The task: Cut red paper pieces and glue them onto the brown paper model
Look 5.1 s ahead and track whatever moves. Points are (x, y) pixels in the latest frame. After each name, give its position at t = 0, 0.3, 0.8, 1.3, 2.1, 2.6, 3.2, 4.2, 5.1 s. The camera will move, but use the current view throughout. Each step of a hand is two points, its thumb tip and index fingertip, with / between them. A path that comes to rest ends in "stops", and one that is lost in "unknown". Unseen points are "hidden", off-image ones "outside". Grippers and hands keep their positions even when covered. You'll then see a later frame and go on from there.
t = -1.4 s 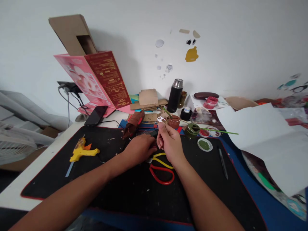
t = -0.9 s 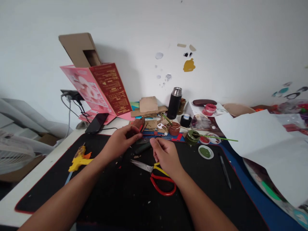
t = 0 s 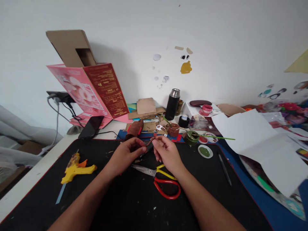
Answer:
thin brown strip with red paper disc: (150, 142) (149, 144) (145, 147) (143, 152) (142, 147) (139, 146) (133, 146) stops
left hand: (148, 148)/(144, 148) (148, 147)/(146, 147) (148, 151)/(148, 148) (146, 147)/(144, 145) (138, 139)/(135, 138) (131, 144)/(128, 142) (125, 145)/(124, 142) (126, 144)/(125, 142) (127, 144)/(126, 141)
right hand: (152, 139)/(152, 142) (153, 139)/(154, 143) (147, 145)/(147, 147) (148, 143)/(146, 141) (145, 146)/(144, 152) (144, 147)/(144, 153) (143, 150)/(142, 155) (139, 156)/(139, 160) (137, 161)/(137, 163)

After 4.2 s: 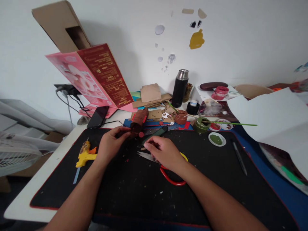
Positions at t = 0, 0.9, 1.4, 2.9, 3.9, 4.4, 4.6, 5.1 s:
left hand: (130, 132)/(130, 130) (132, 132)/(131, 130) (130, 126)/(128, 123) (135, 127)/(134, 124) stops
right hand: (144, 144)/(145, 148) (143, 149)/(142, 150) (143, 149)/(142, 151) (142, 155)/(143, 153) (141, 156)/(143, 155) stops

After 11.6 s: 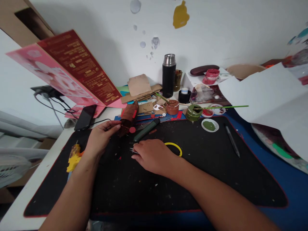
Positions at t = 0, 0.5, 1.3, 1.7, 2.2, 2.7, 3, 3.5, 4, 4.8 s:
thin brown strip with red paper disc: (129, 128) (129, 128) (129, 129) (125, 122) (126, 129) (128, 129) stops
left hand: (124, 127)/(121, 122) (124, 126)/(122, 122) (123, 126)/(121, 123) (116, 122)/(113, 119) (116, 128)/(113, 125) (119, 130)/(117, 128) (117, 130)/(114, 128) (121, 133)/(118, 131) stops

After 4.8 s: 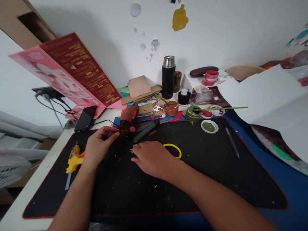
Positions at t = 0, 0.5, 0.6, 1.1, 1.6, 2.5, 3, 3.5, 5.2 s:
thin brown strip with red paper disc: (129, 130) (129, 130) (129, 130) (128, 129) (129, 129) (129, 129) (129, 129) (129, 129) (103, 147)
left hand: (120, 133)/(117, 131) (120, 133)/(117, 131) (120, 133)/(117, 130) (119, 132)/(116, 130) (120, 131)/(116, 130) (120, 132)/(116, 129) (120, 132)/(116, 129) (120, 132)/(117, 130) (79, 155)/(82, 153)

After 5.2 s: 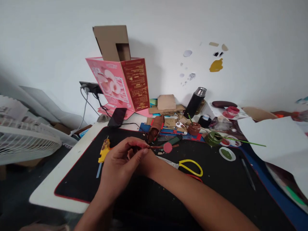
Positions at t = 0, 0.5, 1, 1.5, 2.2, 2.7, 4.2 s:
yellow hot glue gun: (104, 152) (114, 158) (124, 165) (143, 149) (164, 138) (164, 139) (162, 141)
thin brown strip with red paper disc: (162, 148) (141, 141) (138, 147) (119, 113) (142, 130) (145, 133) (146, 135)
left hand: (146, 148)/(143, 147) (125, 143)/(122, 140) (116, 148)/(114, 147) (110, 119)/(97, 115) (133, 132)/(134, 131) (138, 136)/(141, 136) (139, 138)/(145, 137)

